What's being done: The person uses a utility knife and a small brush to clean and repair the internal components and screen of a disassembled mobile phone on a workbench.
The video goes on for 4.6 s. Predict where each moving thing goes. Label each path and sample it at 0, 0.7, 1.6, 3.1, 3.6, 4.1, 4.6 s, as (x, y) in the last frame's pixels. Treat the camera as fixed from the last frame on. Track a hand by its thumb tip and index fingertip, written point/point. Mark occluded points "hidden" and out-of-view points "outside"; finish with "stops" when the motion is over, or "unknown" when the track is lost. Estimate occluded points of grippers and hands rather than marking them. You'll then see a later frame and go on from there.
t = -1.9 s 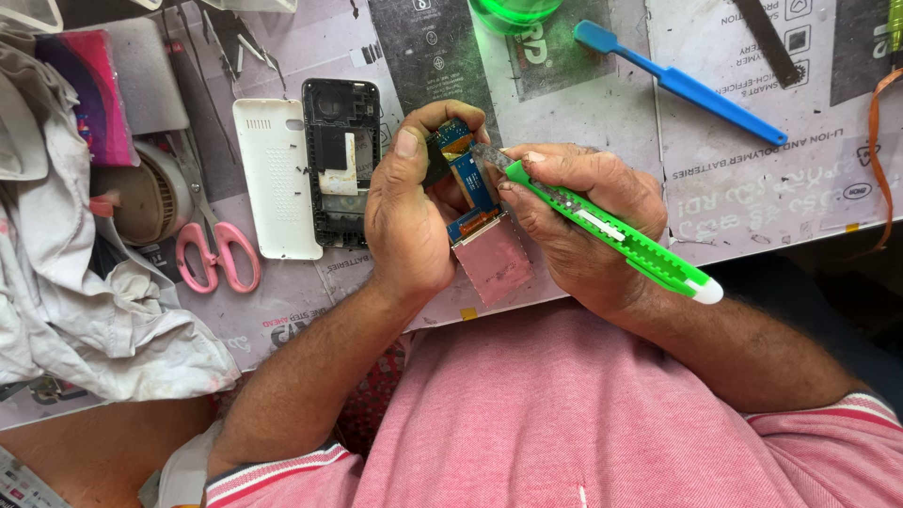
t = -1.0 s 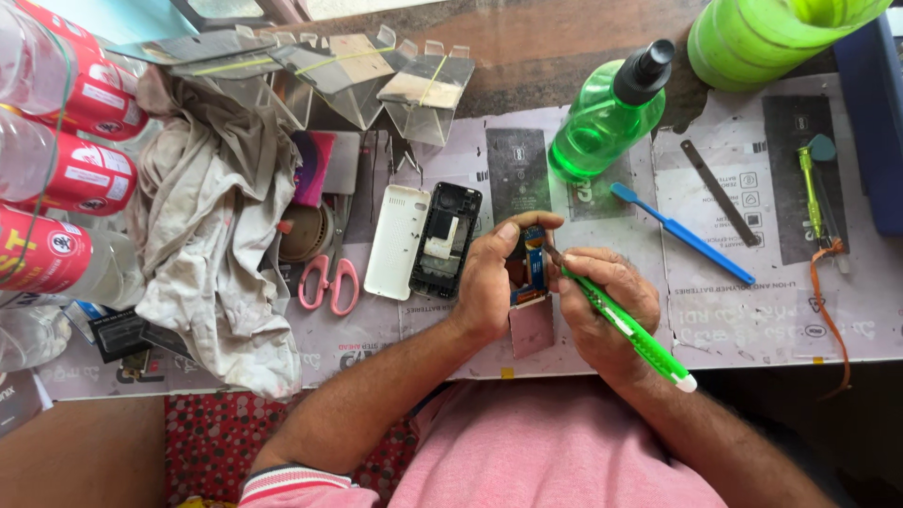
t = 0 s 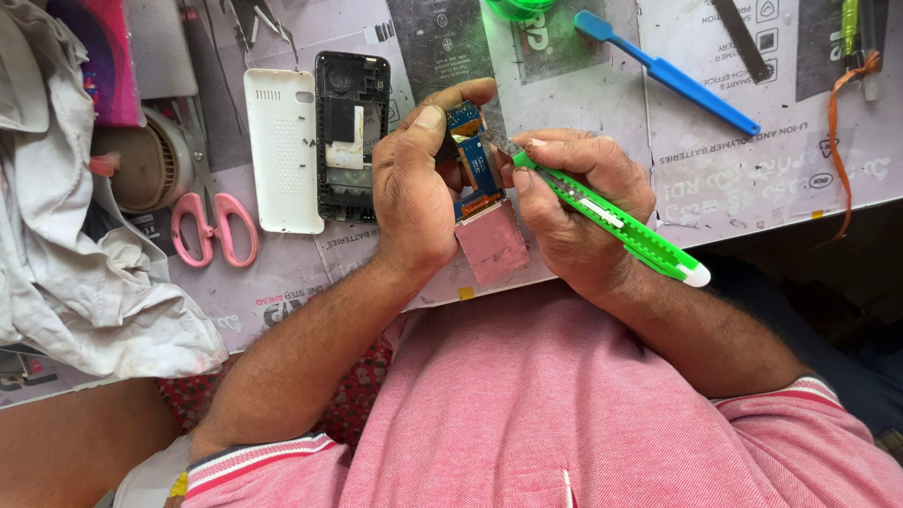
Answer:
green utility knife: (604, 214) (600, 212) (602, 217) (608, 201) (609, 200) (607, 202) (619, 198)
left hand: (425, 111)/(484, 91) (428, 111)/(484, 91) (437, 116)/(492, 97) (437, 112)/(494, 102) (439, 112)/(496, 102) (440, 113)/(498, 105) (443, 113)/(505, 104)

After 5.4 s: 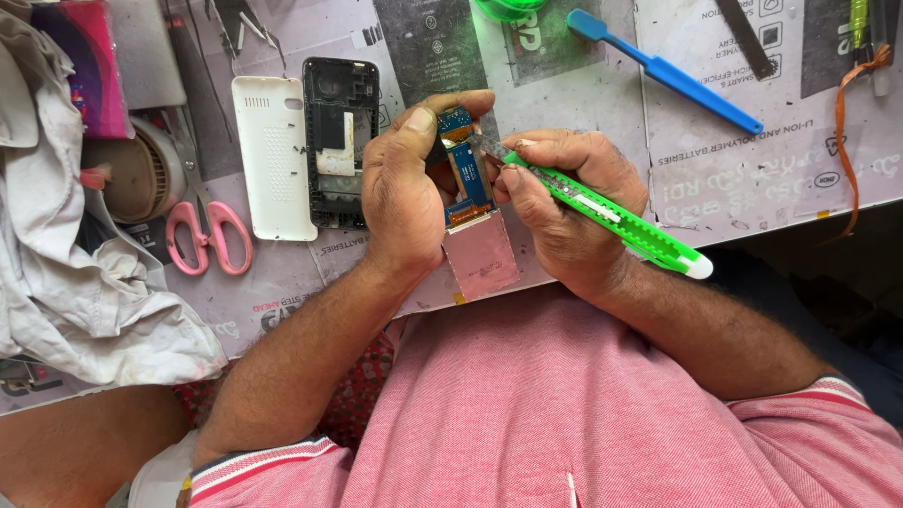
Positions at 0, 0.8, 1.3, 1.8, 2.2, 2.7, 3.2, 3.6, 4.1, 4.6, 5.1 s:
green utility knife: (598, 210) (594, 208) (638, 204) (614, 204) (600, 205) (603, 207) (604, 205) (604, 202) (607, 192) (615, 170) (615, 169)
right hand: (514, 172)/(529, 154) (511, 174)/(525, 156) (548, 173)/(569, 144) (525, 169)/(541, 145) (516, 168)/(529, 147) (519, 170)/(535, 148) (522, 170)/(536, 148) (521, 168)/(532, 148) (524, 166)/(533, 143) (528, 159)/(537, 136) (530, 161)/(538, 135)

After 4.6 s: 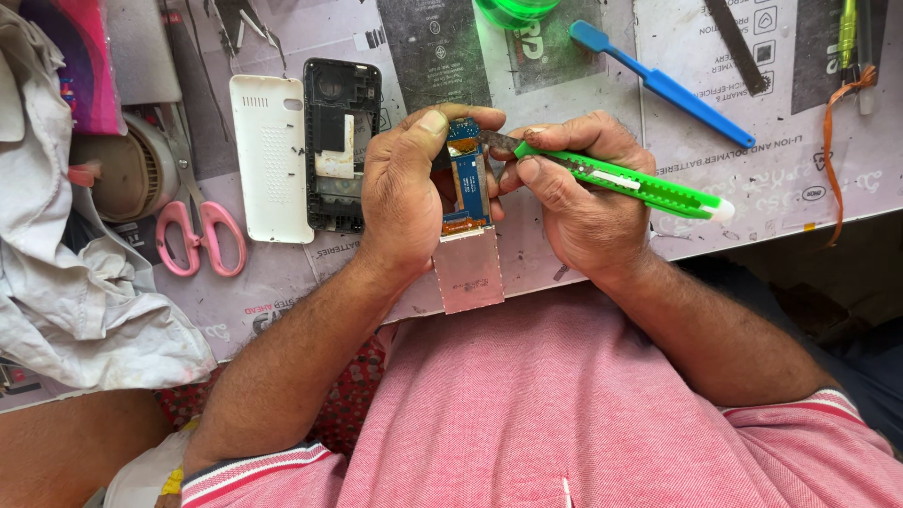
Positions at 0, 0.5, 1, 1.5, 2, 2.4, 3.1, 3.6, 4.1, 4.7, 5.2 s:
green utility knife: (615, 178) (615, 177) (617, 178) (619, 196) (639, 193) (604, 136) (579, 140) stops
blue phone circuit board with attached screen: (466, 216) (466, 218) (466, 218) (464, 215) (465, 217) (455, 212) (458, 213) (455, 206) stops
left hand: (428, 115)/(493, 120) (433, 115)/(498, 120) (430, 116)/(497, 120) (427, 117)/(494, 118) (428, 115)/(497, 119) (413, 104)/(483, 109) (420, 114)/(488, 107) (421, 112)/(489, 105) (418, 111)/(483, 110) (417, 112)/(480, 112) (396, 109)/(469, 97)
right hand: (530, 165)/(540, 142) (532, 168)/(541, 142) (540, 166)/(549, 139) (532, 176)/(542, 160) (554, 167)/(562, 151) (561, 188)/(610, 195) (466, 164)/(471, 143) (454, 157)/(468, 147) (456, 151)/(468, 138) (456, 145)/(471, 141) (477, 158)/(496, 133)

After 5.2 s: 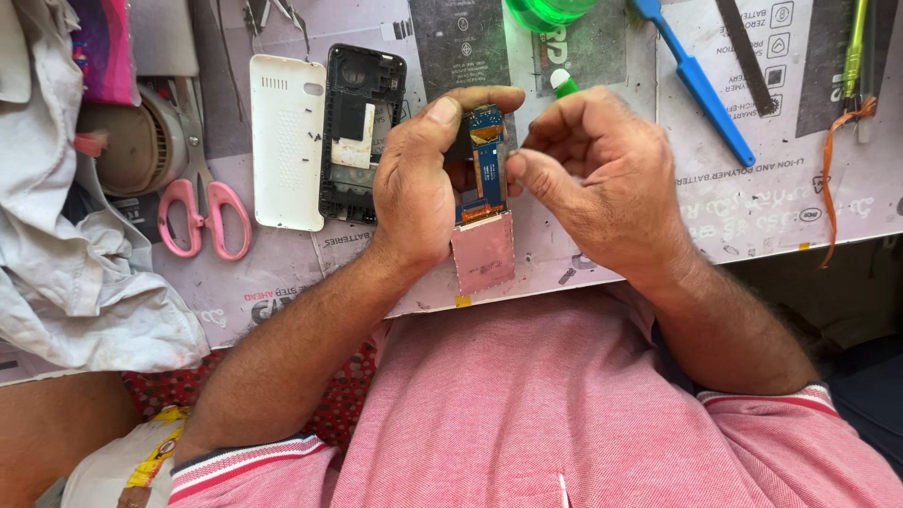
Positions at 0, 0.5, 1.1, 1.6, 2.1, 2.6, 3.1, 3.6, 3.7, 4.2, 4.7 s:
blue phone circuit board with attached screen: (483, 203) (488, 201) (505, 212) (508, 218) (513, 225) (508, 226) (509, 228) (511, 230) (511, 230) (507, 229) (500, 229)
left hand: (441, 103)/(512, 97) (440, 106)/(512, 100) (490, 165)/(476, 102) (486, 174)/(506, 142) (492, 181)/(502, 147) (495, 186)/(503, 151) (485, 167)/(497, 151) (495, 171)/(501, 156) (501, 177)/(502, 156) (500, 193)/(499, 161) (487, 167)/(487, 157)
right hand: (514, 159)/(536, 135) (499, 183)/(500, 142) (511, 187)/(494, 144) (504, 198)/(490, 162) (508, 207)/(494, 171) (508, 210)/(491, 174) (508, 209)/(490, 177) (508, 211)/(493, 179) (507, 211)/(491, 180) stops

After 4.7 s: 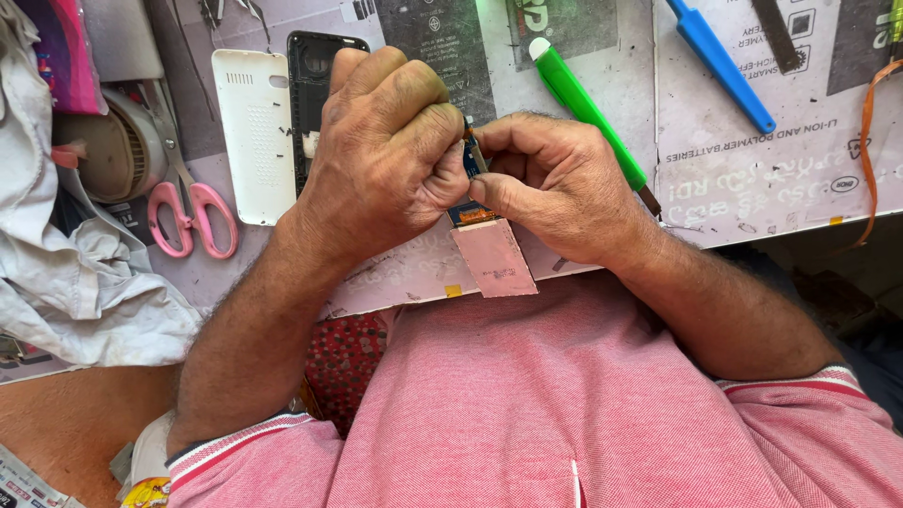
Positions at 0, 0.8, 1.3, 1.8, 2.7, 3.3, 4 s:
blue phone circuit board with attached screen: (476, 209) (473, 206) (478, 205) (489, 206) (493, 216) (490, 220) (489, 223)
left hand: (455, 144)/(450, 134) (457, 143)/(445, 133) (458, 136)/(449, 128) (455, 155)/(451, 127) (446, 157)/(453, 122) (448, 169)/(454, 134) (449, 176)/(448, 147)
right hand: (477, 190)/(459, 155) (477, 186)/(460, 155) (479, 185)/(463, 153) (495, 178)/(472, 148) (490, 180)/(466, 162) (486, 192)/(462, 169) (483, 194)/(459, 174)

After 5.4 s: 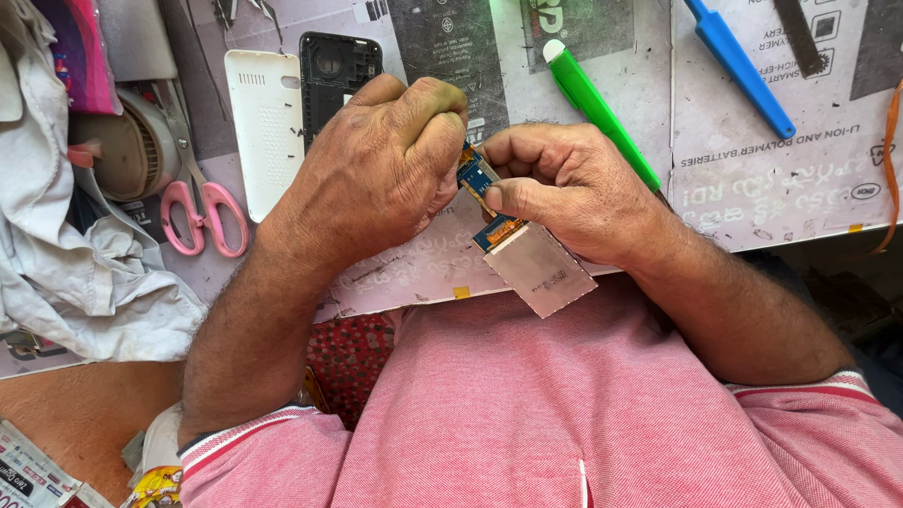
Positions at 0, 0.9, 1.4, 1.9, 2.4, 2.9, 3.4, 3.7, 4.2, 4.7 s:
left hand: (454, 169)/(458, 131) (448, 158)/(445, 139) (433, 195)/(439, 146) (433, 194)/(435, 158) (433, 195)/(435, 158) (428, 200)/(428, 160) (428, 193)/(430, 153) (431, 195)/(444, 164) (433, 191)/(439, 162) (432, 198)/(441, 169)

